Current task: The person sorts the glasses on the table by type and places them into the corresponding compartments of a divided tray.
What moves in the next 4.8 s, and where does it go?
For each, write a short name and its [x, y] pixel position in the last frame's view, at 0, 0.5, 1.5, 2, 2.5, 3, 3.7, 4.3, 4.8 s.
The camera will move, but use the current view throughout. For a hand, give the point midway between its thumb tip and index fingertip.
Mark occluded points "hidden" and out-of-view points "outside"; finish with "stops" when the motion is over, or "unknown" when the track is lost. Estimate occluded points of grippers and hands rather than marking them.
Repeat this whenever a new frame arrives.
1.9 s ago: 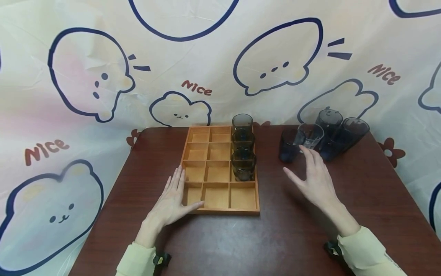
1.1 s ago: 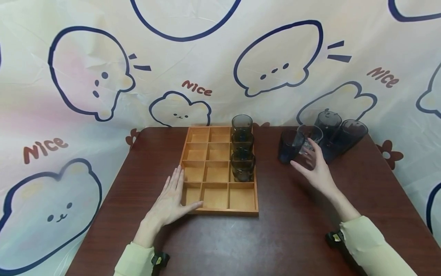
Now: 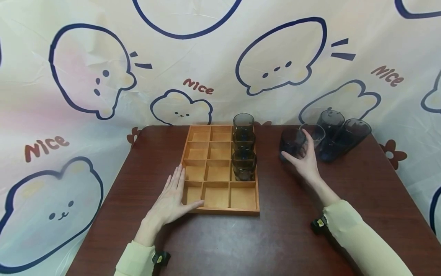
dark smoky glass tumbler: [291, 145] [290, 144] [287, 150] [287, 155] [286, 162] [283, 171] [269, 177] [256, 183] [248, 187]
right hand: [290, 140] [287, 140] [284, 144] [285, 149] [284, 156] [280, 165] [262, 173] [250, 181] [242, 188]

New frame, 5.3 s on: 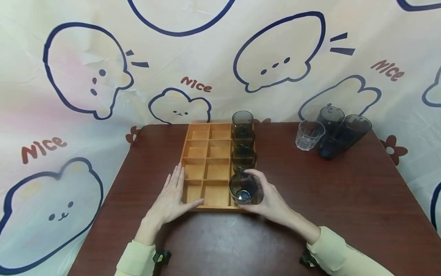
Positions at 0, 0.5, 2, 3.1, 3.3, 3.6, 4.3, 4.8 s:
right hand: [237, 189] [236, 191] [257, 185] [334, 162] [341, 158] [343, 149] [338, 139] [334, 139]

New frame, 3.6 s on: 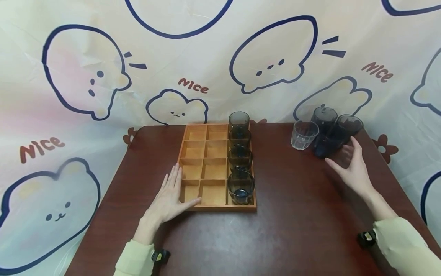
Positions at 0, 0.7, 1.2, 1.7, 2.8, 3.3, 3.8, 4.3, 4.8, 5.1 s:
dark smoky glass tumbler: [328, 141] [328, 141] [329, 142] [328, 143] [312, 146] [285, 133] [257, 115] [234, 107] [219, 115] [217, 118]
right hand: [337, 148] [331, 138] [328, 139] [326, 139] [311, 141] [286, 125] [258, 104] [232, 97] [215, 109] [212, 114]

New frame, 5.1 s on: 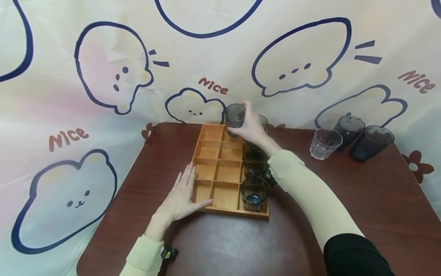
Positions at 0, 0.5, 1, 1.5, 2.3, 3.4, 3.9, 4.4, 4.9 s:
right hand: [230, 115] [228, 118] [228, 122] [229, 124] [228, 124] [233, 113] [254, 116] [291, 115] [329, 116]

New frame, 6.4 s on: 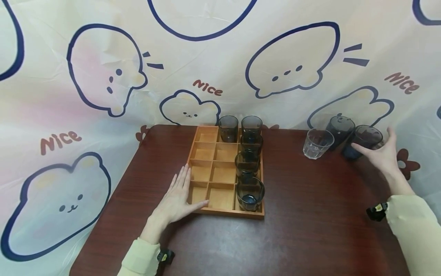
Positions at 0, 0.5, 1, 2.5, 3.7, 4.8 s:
dark smoky glass tumbler: [362, 142] [363, 142] [363, 144] [338, 139] [263, 123] [232, 136]
right hand: [369, 134] [358, 139] [356, 140] [336, 137] [258, 118] [224, 132]

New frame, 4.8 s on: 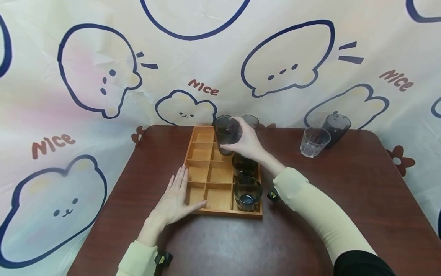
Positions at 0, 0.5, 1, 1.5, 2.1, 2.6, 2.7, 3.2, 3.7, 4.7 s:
dark smoky glass tumbler: [228, 136] [224, 140] [223, 142] [223, 144] stops
right hand: [221, 132] [219, 137] [218, 138] [219, 139] [218, 142] [217, 141] [216, 140] [217, 140] [258, 133] [339, 113]

